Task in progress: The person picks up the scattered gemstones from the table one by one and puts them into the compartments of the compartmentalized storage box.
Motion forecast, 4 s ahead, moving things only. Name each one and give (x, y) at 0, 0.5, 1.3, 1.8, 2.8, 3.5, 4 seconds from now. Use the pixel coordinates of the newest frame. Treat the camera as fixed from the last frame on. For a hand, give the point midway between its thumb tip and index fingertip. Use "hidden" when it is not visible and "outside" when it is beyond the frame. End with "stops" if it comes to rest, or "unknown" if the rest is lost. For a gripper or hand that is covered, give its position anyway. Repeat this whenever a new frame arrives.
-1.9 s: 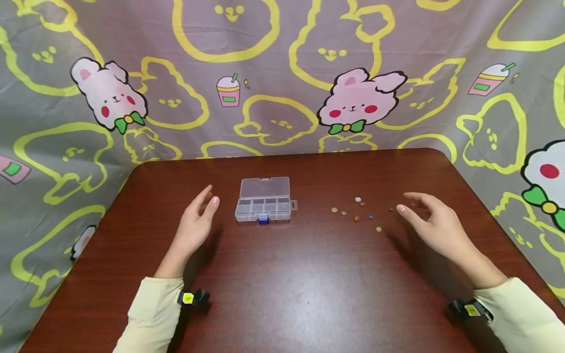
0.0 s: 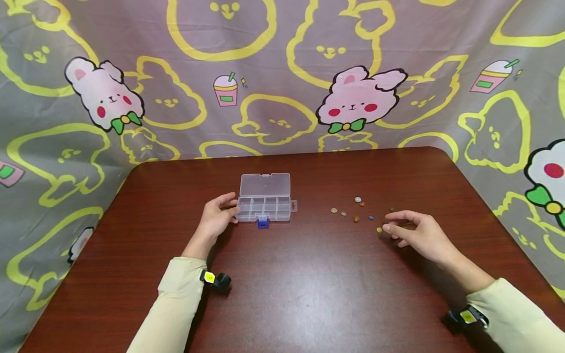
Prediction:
right hand: (386, 223) (387, 226) (383, 230) stops

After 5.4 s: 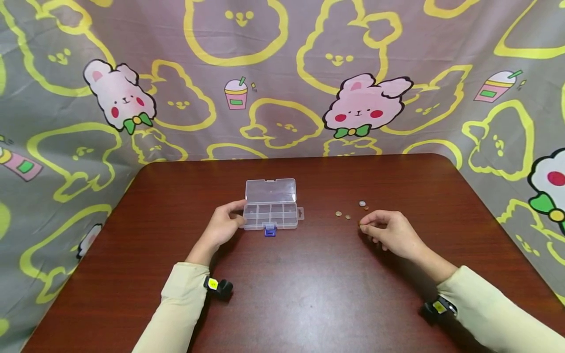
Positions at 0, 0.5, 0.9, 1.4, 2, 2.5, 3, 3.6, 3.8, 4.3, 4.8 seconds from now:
yellow-green gemstone: (361, 227) (348, 221) (338, 217) (325, 214) (309, 213) (297, 213) (283, 211) (266, 209) (260, 208) (248, 204) (246, 205)
right hand: (361, 228) (348, 224) (337, 219) (324, 216) (307, 216) (294, 215) (281, 214) (265, 211) (259, 209) (247, 205) (245, 206)

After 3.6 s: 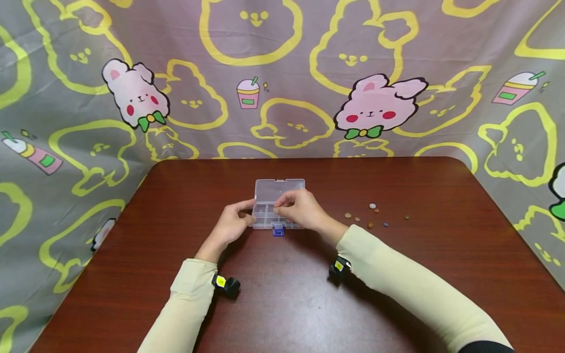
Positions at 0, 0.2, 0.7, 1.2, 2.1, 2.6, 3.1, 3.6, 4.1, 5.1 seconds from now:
yellow-green gemstone: (275, 209) (270, 207) (258, 203) (255, 204) hidden hidden (259, 213) stops
right hand: (274, 210) (268, 209) (257, 204) (254, 205) (262, 204) (279, 209) (301, 221) (335, 233) (368, 236) (413, 218)

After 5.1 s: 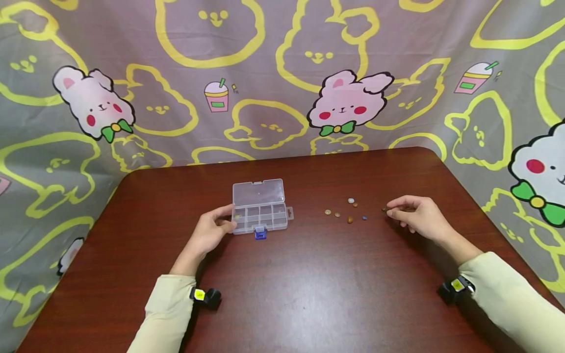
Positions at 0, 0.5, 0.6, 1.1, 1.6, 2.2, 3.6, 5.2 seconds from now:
dark olive gemstone: (384, 209) (384, 209) (384, 209) (384, 207) (383, 207) (384, 208) (377, 208) (312, 212)
right hand: (388, 211) (389, 208) (388, 208) (385, 210) (385, 210) (385, 211) (380, 210) (314, 216)

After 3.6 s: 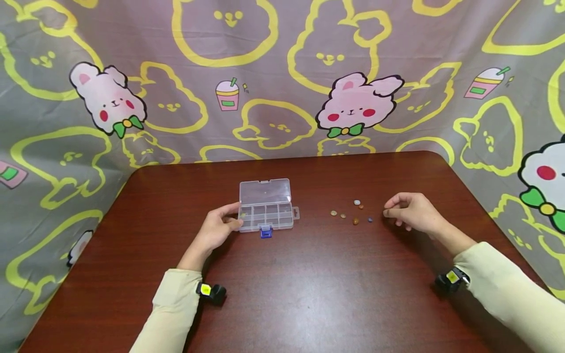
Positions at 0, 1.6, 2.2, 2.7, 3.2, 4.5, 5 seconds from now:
dark olive gemstone: (384, 210) (319, 212) (297, 213) (284, 209) (267, 207) hidden hidden
right hand: (387, 213) (321, 216) (298, 216) (284, 213) (267, 210) (254, 208) (261, 207)

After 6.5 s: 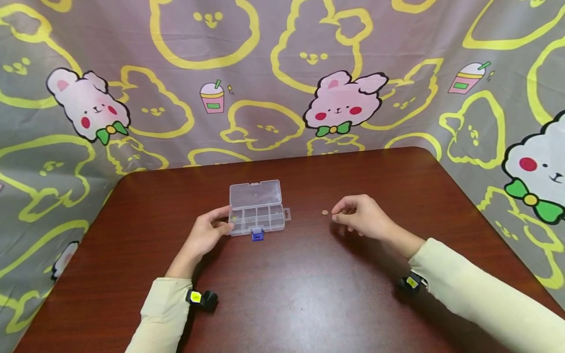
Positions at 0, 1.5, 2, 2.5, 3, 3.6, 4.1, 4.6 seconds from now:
blue gemstone: (360, 218) (360, 218) (360, 218) (361, 216) (361, 217) (364, 215) (357, 213) (341, 212)
right hand: (333, 218) (365, 218) (362, 219) (362, 219) (363, 220) (365, 217) (358, 216) (343, 215)

